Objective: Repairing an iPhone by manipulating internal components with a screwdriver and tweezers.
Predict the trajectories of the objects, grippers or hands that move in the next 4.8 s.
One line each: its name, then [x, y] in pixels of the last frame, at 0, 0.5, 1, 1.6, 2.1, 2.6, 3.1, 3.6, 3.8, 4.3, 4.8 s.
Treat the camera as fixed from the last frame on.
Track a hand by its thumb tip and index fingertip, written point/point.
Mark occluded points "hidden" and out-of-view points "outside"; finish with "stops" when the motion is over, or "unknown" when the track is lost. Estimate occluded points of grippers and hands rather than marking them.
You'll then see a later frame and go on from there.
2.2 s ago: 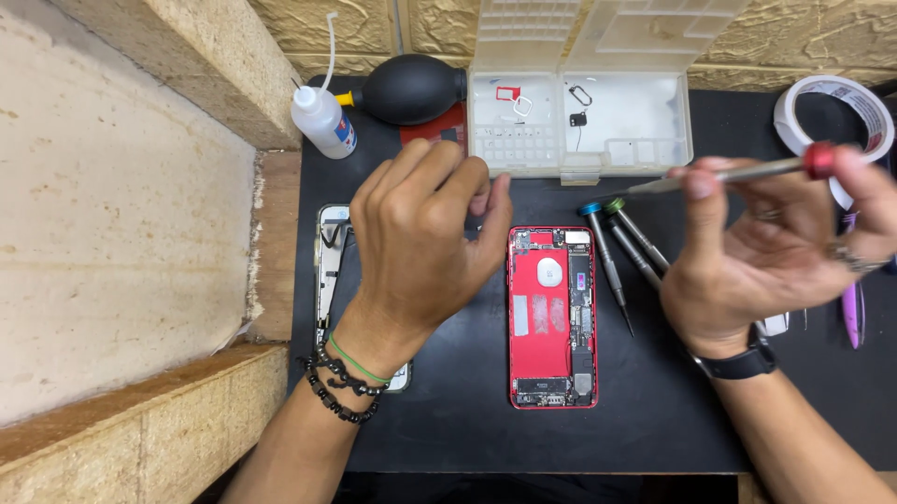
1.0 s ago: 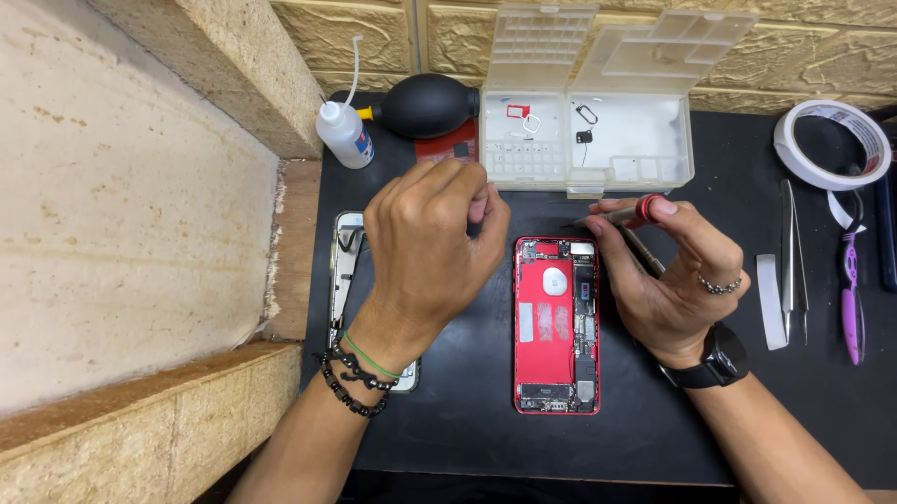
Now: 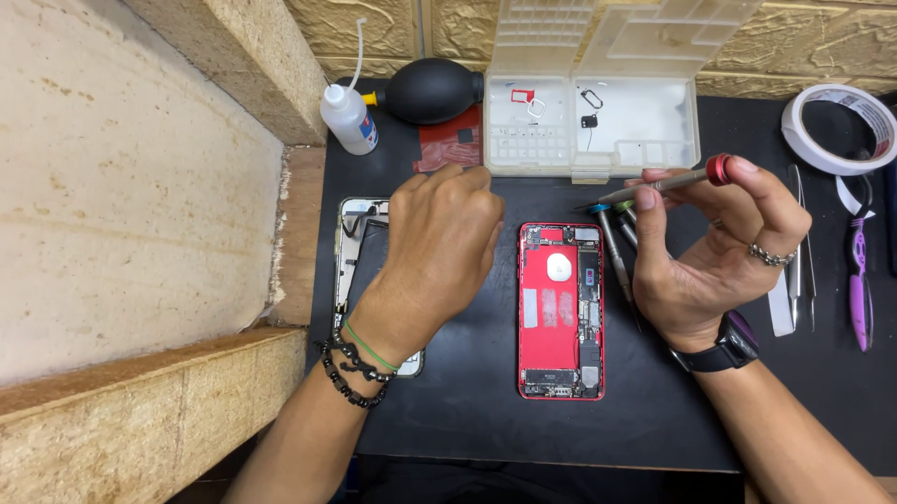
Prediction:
red-capped precision screwdriver: [659, 186] [691, 173] [734, 151] [750, 149] [705, 166] [626, 187] stops
left hand: [487, 219]/[474, 236] [500, 189]/[501, 203] [535, 209]/[533, 224] [514, 193]/[511, 207] [481, 222]/[495, 219] [510, 226]/[519, 238] [501, 218]/[496, 256] [500, 225]/[505, 255] [501, 225]/[501, 257] [501, 225]/[508, 251] [500, 227]/[511, 249]
right hand: [647, 184]/[733, 177] [682, 167]/[783, 149] [740, 139]/[857, 121] [758, 127]/[872, 118] [712, 154]/[814, 134] [618, 180]/[706, 162] [612, 181]/[687, 154] [613, 182]/[687, 152] [611, 183]/[679, 157] [613, 184]/[688, 156] [610, 186]/[689, 157]

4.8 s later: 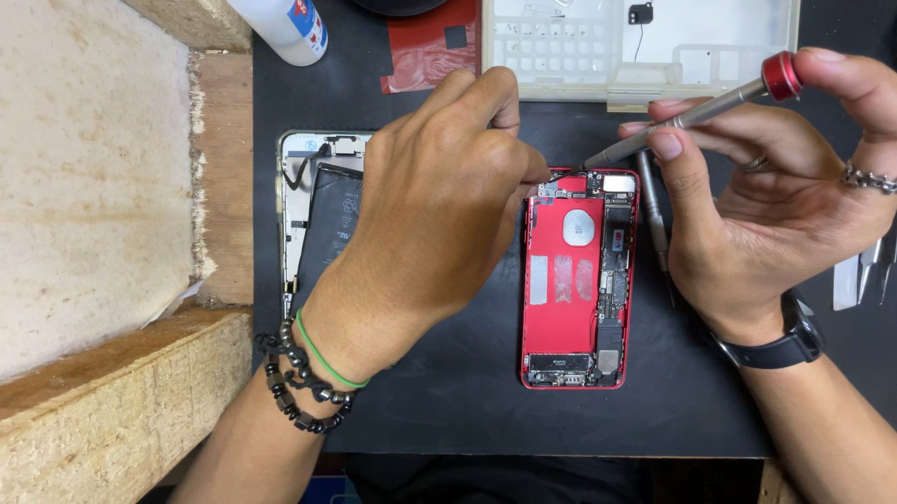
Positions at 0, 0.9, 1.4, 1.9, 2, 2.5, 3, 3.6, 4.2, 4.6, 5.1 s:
left hand: [504, 171]/[518, 202] [501, 170]/[516, 204] [497, 169]/[517, 204] [493, 167]/[513, 183] [498, 173]/[511, 178] [493, 177]/[500, 191] [493, 174]/[505, 186] [486, 170]/[494, 195] [494, 175]/[490, 195] [494, 175]/[497, 192] [498, 176]/[491, 200]
right hand: [664, 114]/[810, 70] [659, 118]/[795, 77] [655, 119]/[794, 72] [660, 117]/[796, 75] [657, 119]/[791, 74] [667, 111]/[794, 74] [662, 114]/[801, 71] [666, 112]/[805, 71] [663, 111]/[799, 70] [663, 113]/[803, 70] [663, 115]/[806, 67]

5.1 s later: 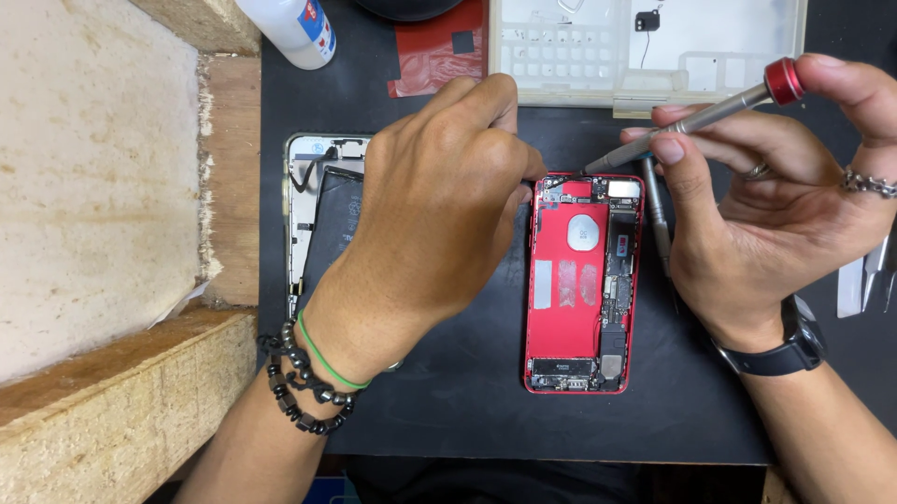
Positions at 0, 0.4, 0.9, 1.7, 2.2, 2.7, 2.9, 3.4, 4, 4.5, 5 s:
red-capped precision screwdriver: [685, 126] [682, 126] [687, 125] [673, 129] [694, 127] [677, 134] [677, 135] [727, 117] [733, 115] [713, 131] outside
left hand: [504, 179]/[497, 202] [495, 174]/[499, 205] [501, 176]/[506, 198] [496, 165]/[508, 196] [459, 184]/[502, 208] [458, 177]/[472, 208] [458, 177]/[469, 204] [454, 185]/[471, 213] [477, 185]/[486, 209] [476, 189]/[494, 201] [474, 161]/[489, 181]
right hand: [669, 119]/[813, 72] [663, 119]/[810, 72] [670, 116]/[816, 68] [656, 120]/[798, 76] [678, 112]/[826, 75] [664, 122]/[807, 82] [663, 123]/[806, 84] [720, 98]/[878, 70] [726, 103]/outside [699, 121]/[858, 117] outside

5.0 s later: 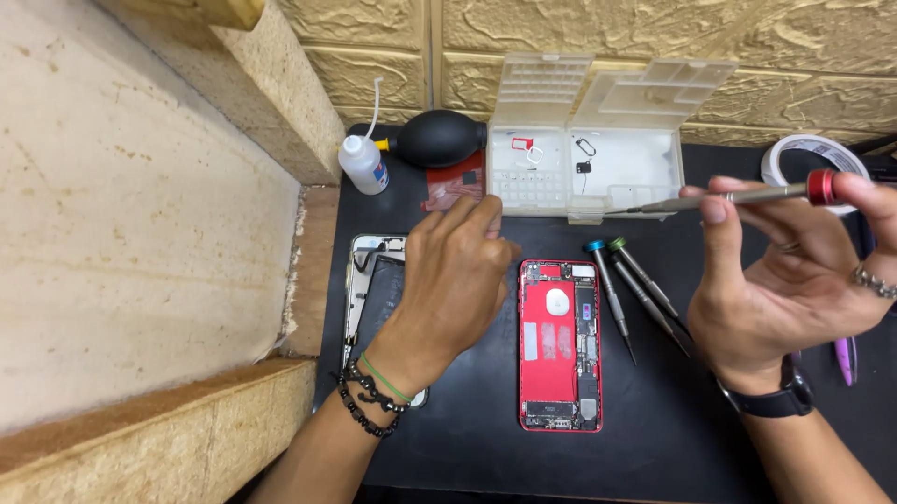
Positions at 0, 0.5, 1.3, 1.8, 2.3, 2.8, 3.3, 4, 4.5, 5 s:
red-capped precision screwdriver: [726, 199] [641, 98] [610, 91] [609, 97] [689, 87] [714, 267] [673, 280] stops
black-capped precision screwdriver: [649, 302] [649, 302] [649, 302] [649, 302] [649, 302] [649, 302] [649, 302] [641, 294] [680, 252] [662, 216]
left hand: [481, 262]/[492, 275] [475, 259]/[491, 274] [475, 262]/[489, 274] [478, 265]/[488, 277] [483, 255]/[492, 275] [494, 252]/[516, 263] [492, 252]/[514, 262] [485, 253]/[500, 273] [478, 264]/[493, 277] [476, 265]/[491, 280]
right hand: [720, 185]/[843, 182] [652, 115]/[742, 93] [614, 140]/[692, 123] [615, 143]/[693, 127] [677, 111]/[773, 73] [675, 270]/[670, 214] [647, 306]/[656, 257] [649, 304]/[642, 258] [682, 256]/[703, 196] [670, 233]/[679, 164]

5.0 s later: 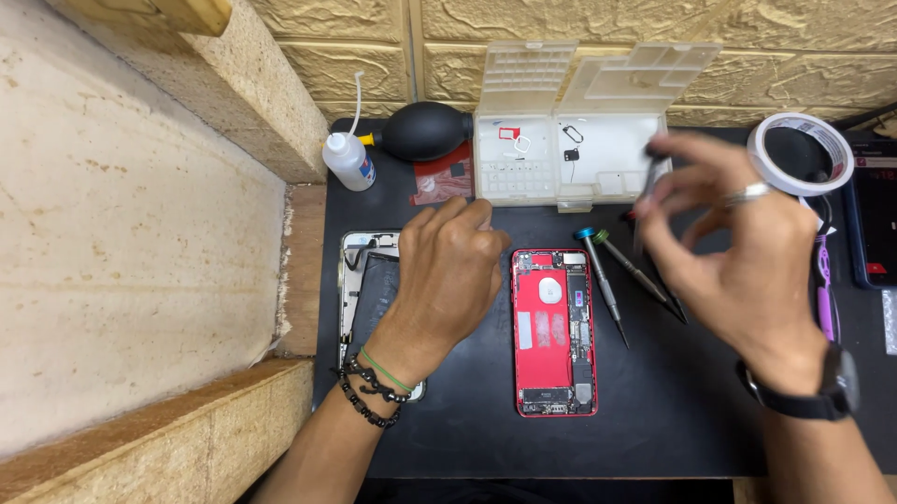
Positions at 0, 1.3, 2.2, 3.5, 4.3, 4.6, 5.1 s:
black-capped precision screwdriver: [646, 193] [629, 290] [629, 290] [629, 290] hidden hidden hidden
small black phone component: [570, 155] [567, 152] [601, 151] [573, 244] [555, 252] [548, 234] [545, 258]
left hand: [468, 251]/[483, 265] [467, 257]/[480, 264] [471, 248]/[481, 257] [558, 247]/[565, 257] [545, 257]/[552, 261] [536, 236]/[541, 240] [521, 255]/[539, 263]
right hand: [655, 209]/[661, 141] [582, 159]/[576, 151] [612, 150]/[605, 144] [570, 261]/[569, 234] [550, 268]/[567, 249] [548, 256]/[586, 214] [541, 259]/[550, 248]

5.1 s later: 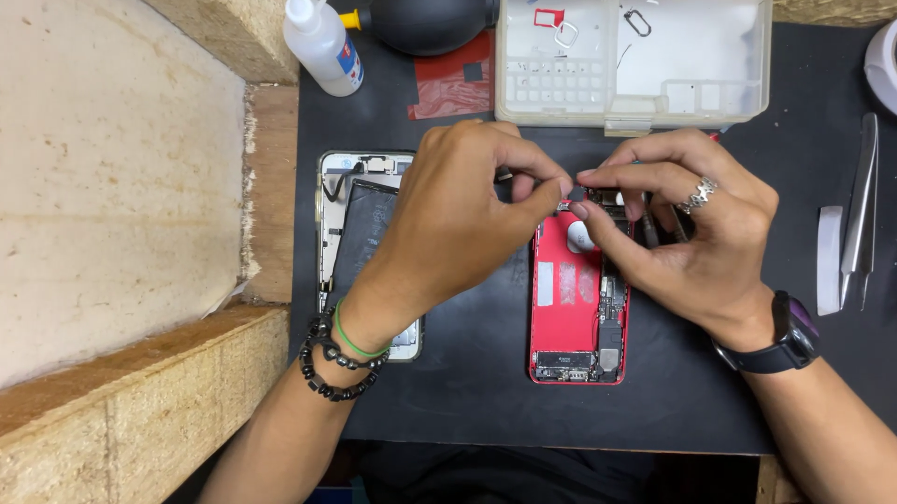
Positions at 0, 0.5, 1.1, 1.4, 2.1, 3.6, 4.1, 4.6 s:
small black phone component: [576, 193] [561, 204] [553, 208] stops
left hand: [553, 183]/[575, 196] [547, 188]/[546, 204] [519, 161]/[524, 177] [526, 165]/[525, 180] stops
right hand: [576, 192]/[590, 177] [562, 201]/[576, 191] [558, 199]/[571, 192] stops

